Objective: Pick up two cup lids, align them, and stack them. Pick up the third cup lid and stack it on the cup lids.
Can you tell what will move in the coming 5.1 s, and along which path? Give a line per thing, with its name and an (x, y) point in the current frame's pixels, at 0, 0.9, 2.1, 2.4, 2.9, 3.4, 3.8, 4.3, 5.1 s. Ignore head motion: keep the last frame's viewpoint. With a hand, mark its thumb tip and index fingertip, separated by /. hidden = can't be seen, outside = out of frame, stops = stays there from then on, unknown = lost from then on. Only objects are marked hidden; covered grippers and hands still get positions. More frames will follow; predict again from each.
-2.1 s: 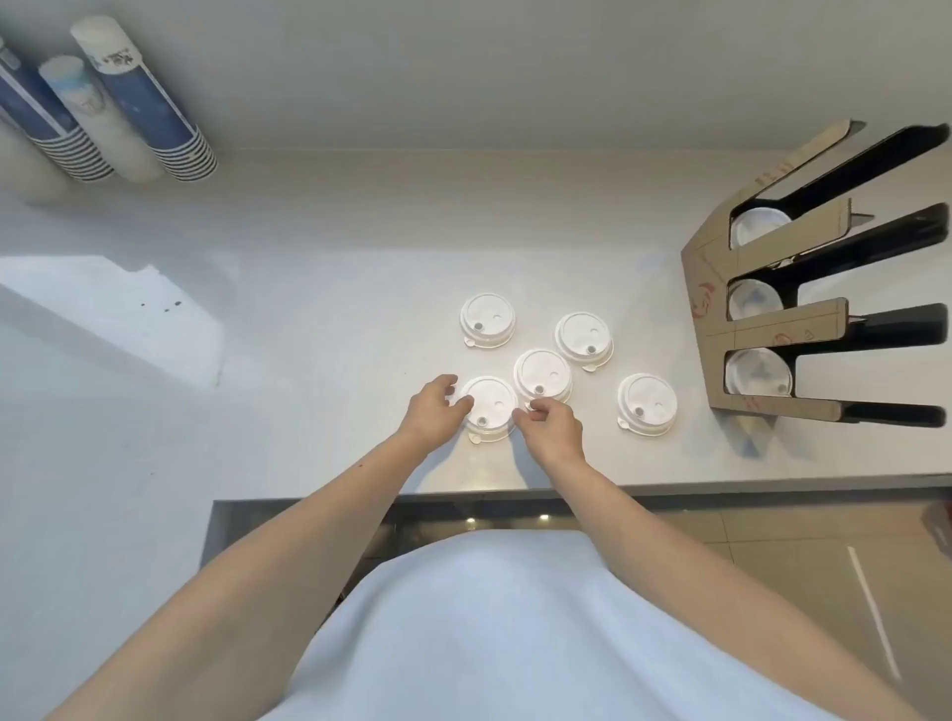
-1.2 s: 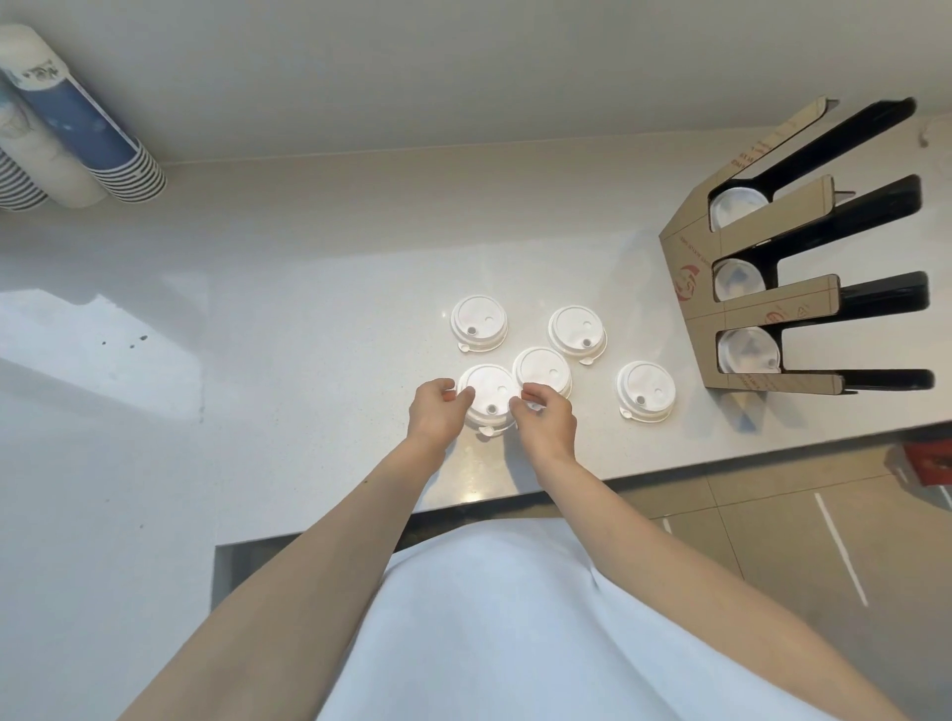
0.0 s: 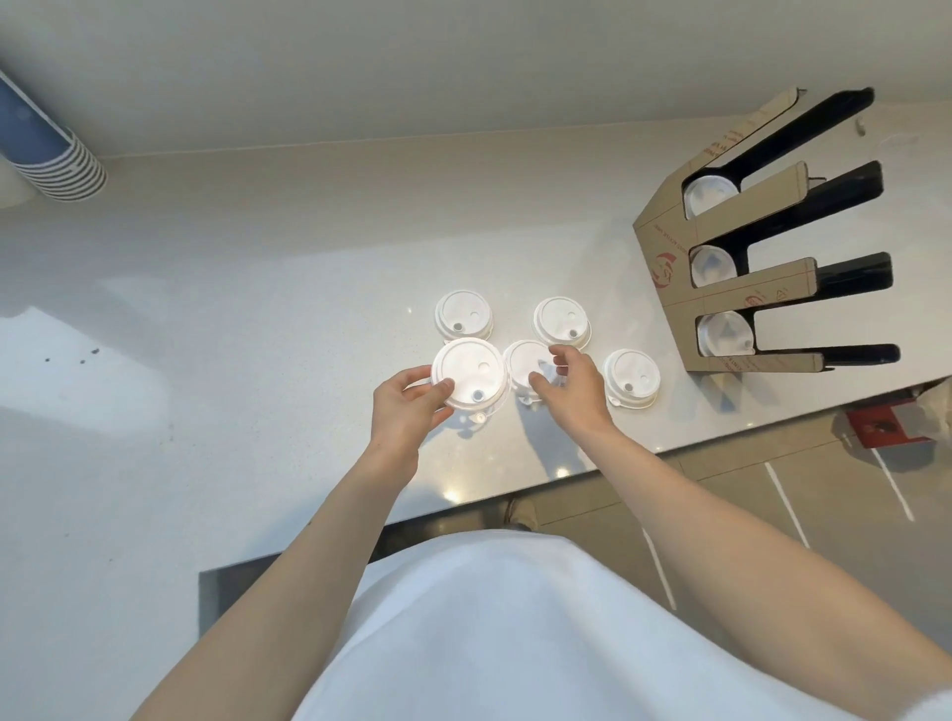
white cup lid: (469, 373) (473, 354) (490, 336) (499, 334) hidden hidden hidden hidden hidden
white cup lid: (530, 366) (528, 367) (510, 323) (515, 320) (517, 316) (517, 315) (521, 311) (527, 320) (546, 343)
left hand: (451, 384)/(436, 371) (460, 368)/(439, 361) (483, 348)/(464, 334) (473, 332)/(478, 327) (495, 330)/(481, 320) (487, 329)/(480, 317) (494, 325)/(486, 310) (507, 329)/(487, 313) (527, 345)/(518, 333)
right hand: (535, 376)/(551, 351) (529, 383)/(540, 347) (522, 352)/(516, 310) (525, 349)/(522, 306) (549, 310)/(543, 285) (548, 315)/(545, 289) (552, 312)/(553, 287) (554, 318)/(554, 303) (612, 374)/(638, 333)

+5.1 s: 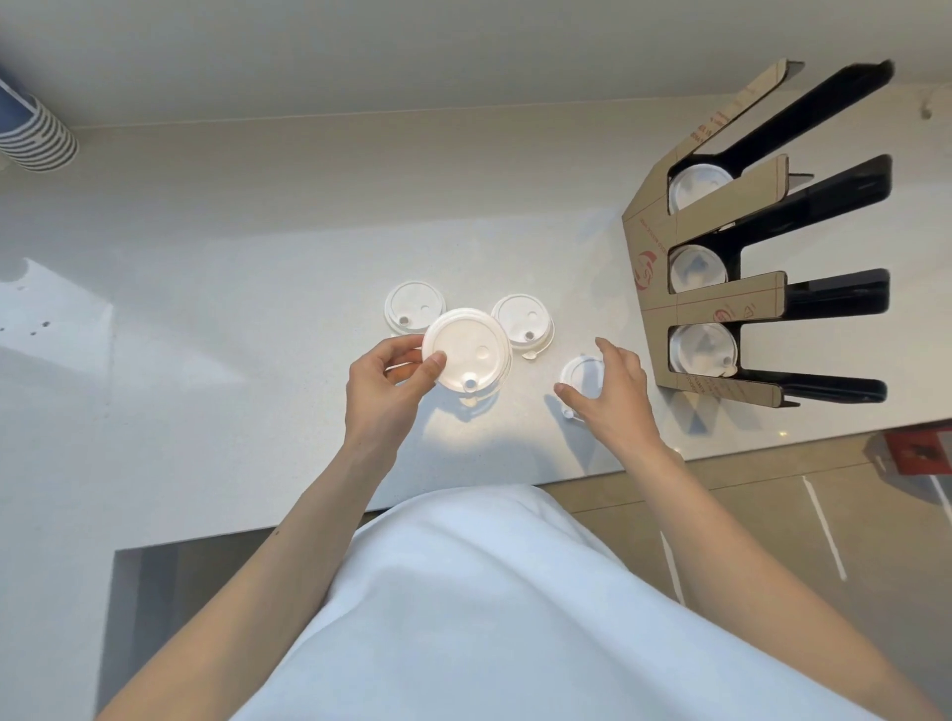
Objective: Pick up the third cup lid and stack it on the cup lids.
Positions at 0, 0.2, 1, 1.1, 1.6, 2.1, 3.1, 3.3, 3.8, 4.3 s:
white cup lid: (466, 351) (470, 354) (463, 352) (461, 350) (445, 339) (446, 334) (441, 331) (445, 332) hidden hidden
white cup lid: (588, 384) (588, 384) (577, 369) (569, 353) (509, 316) (477, 331) (473, 328) (471, 333) (466, 333) (462, 327)
left hand: (442, 353)/(432, 339) (448, 357)/(436, 344) (440, 355)/(429, 344) (436, 354)/(423, 344) (420, 345)/(408, 336) (426, 344)/(416, 333) (443, 342)/(425, 322) (443, 341)/(435, 323) (444, 338)/(437, 314) (432, 337)/(436, 317)
right hand: (558, 386)/(596, 342) (564, 399)/(607, 355) (559, 392)/(596, 349) (547, 378)/(586, 328) (499, 358)/(535, 281) (479, 380)/(498, 295) (478, 378)/(490, 285) (478, 378)/(492, 291) (507, 331)/(500, 296) (502, 327)/(502, 297)

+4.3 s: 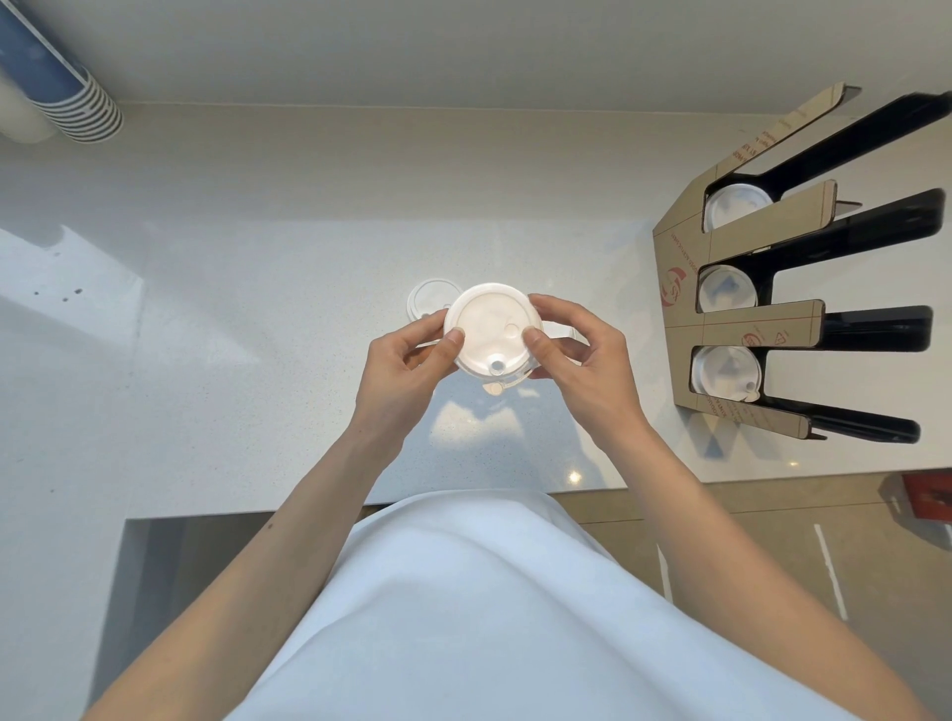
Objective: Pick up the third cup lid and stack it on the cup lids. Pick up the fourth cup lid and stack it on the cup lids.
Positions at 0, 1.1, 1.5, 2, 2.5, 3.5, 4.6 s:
white cup lid: (492, 330) (488, 338) (462, 336) (452, 335) (448, 334) (453, 329) hidden
white cup lid: (543, 325) (543, 325) (543, 325) (540, 326) (538, 320) (480, 327) (488, 324)
left hand: (457, 336)/(461, 317) (456, 346)/(452, 330) (430, 343)/(428, 332) (420, 343)/(416, 333) (417, 343)/(410, 334) (433, 338)/(429, 326) (454, 336)/(440, 311)
right hand: (528, 333)/(530, 302) (512, 342)/(524, 315) (534, 332)/(560, 299) (533, 353)/(559, 312) (532, 346)/(559, 309) (490, 367)/(495, 319) (512, 324)/(516, 294)

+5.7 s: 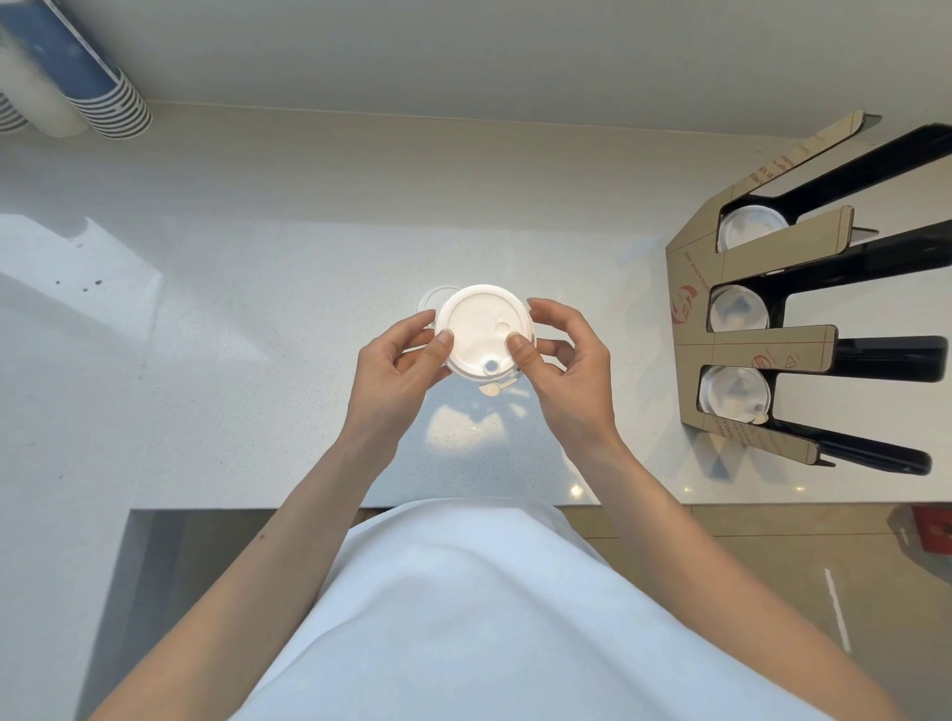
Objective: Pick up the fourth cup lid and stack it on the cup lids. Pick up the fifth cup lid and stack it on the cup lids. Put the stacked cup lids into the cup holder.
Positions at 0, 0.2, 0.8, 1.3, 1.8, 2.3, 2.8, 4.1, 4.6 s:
white cup lid: (485, 330) (476, 331) (402, 343) (360, 351) (367, 354) (371, 349) (395, 341) hidden hidden
white cup lid: (442, 306) (442, 306) (442, 306) (440, 312) (448, 317) (463, 295) (429, 334) (441, 55) outside
left hand: (449, 337)/(440, 319) (449, 344)/(440, 327) (376, 356)/(373, 341) (334, 366)/(328, 353) (340, 369)/(332, 356) (344, 364)/(336, 349) (373, 355)/(373, 337) outside outside
right hand: (511, 337)/(525, 309) (505, 334)/(522, 303) (468, 316)/(480, 300) (432, 340)/(459, 293) (452, 339)/(474, 296) (471, 332)/(488, 278) (460, 378)/(446, 326) (536, 35)/outside outside

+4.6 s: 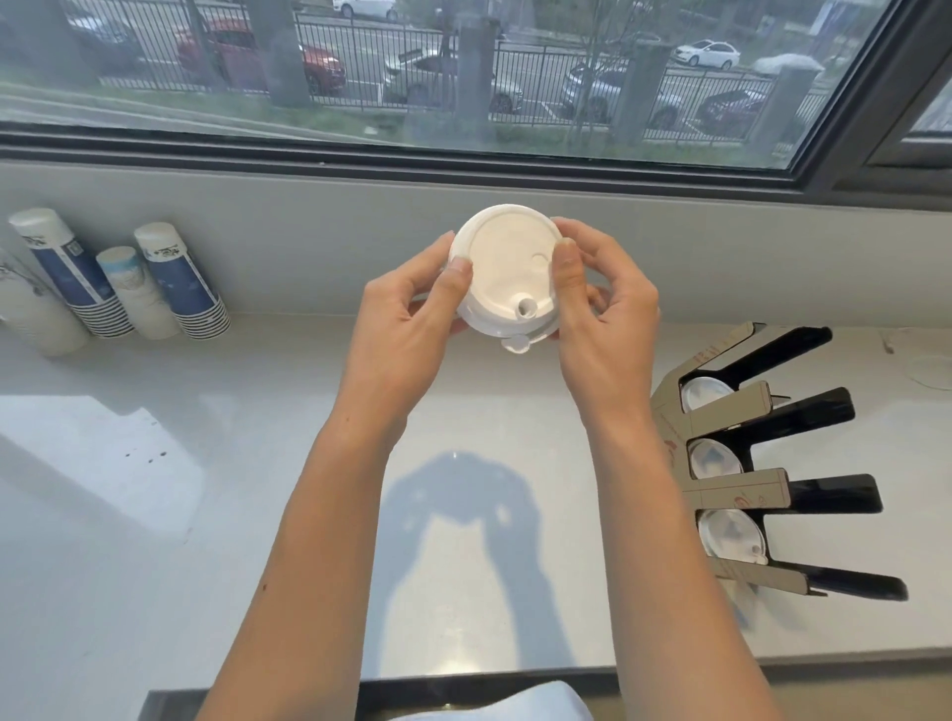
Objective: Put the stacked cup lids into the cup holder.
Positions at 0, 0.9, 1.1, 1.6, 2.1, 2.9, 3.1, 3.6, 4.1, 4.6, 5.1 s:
white cup lid: (509, 269) (563, 296) (570, 292) (611, 300) (747, 402) outside (913, 571) (817, 537) (775, 534) (745, 530) (744, 531)
left hand: (460, 261)/(486, 235) (506, 292)/(526, 256) (515, 289)/(523, 248) (552, 306)/(557, 288) (678, 398)/(684, 378) (897, 575)/(903, 571) (847, 557)/(848, 557) (769, 521)/(763, 522) (743, 522)/(732, 519) (714, 522)/(697, 519) (714, 522)/(689, 518)
right hand: (565, 241)/(547, 227) (610, 279)/(610, 250) (623, 284)/(621, 246) (667, 314)/(670, 290) (825, 432)/(826, 404) outside (945, 566)/(935, 555) (850, 542)/(857, 541) (795, 538)/(798, 541) (766, 535)/(771, 539) (767, 535)/(767, 539)

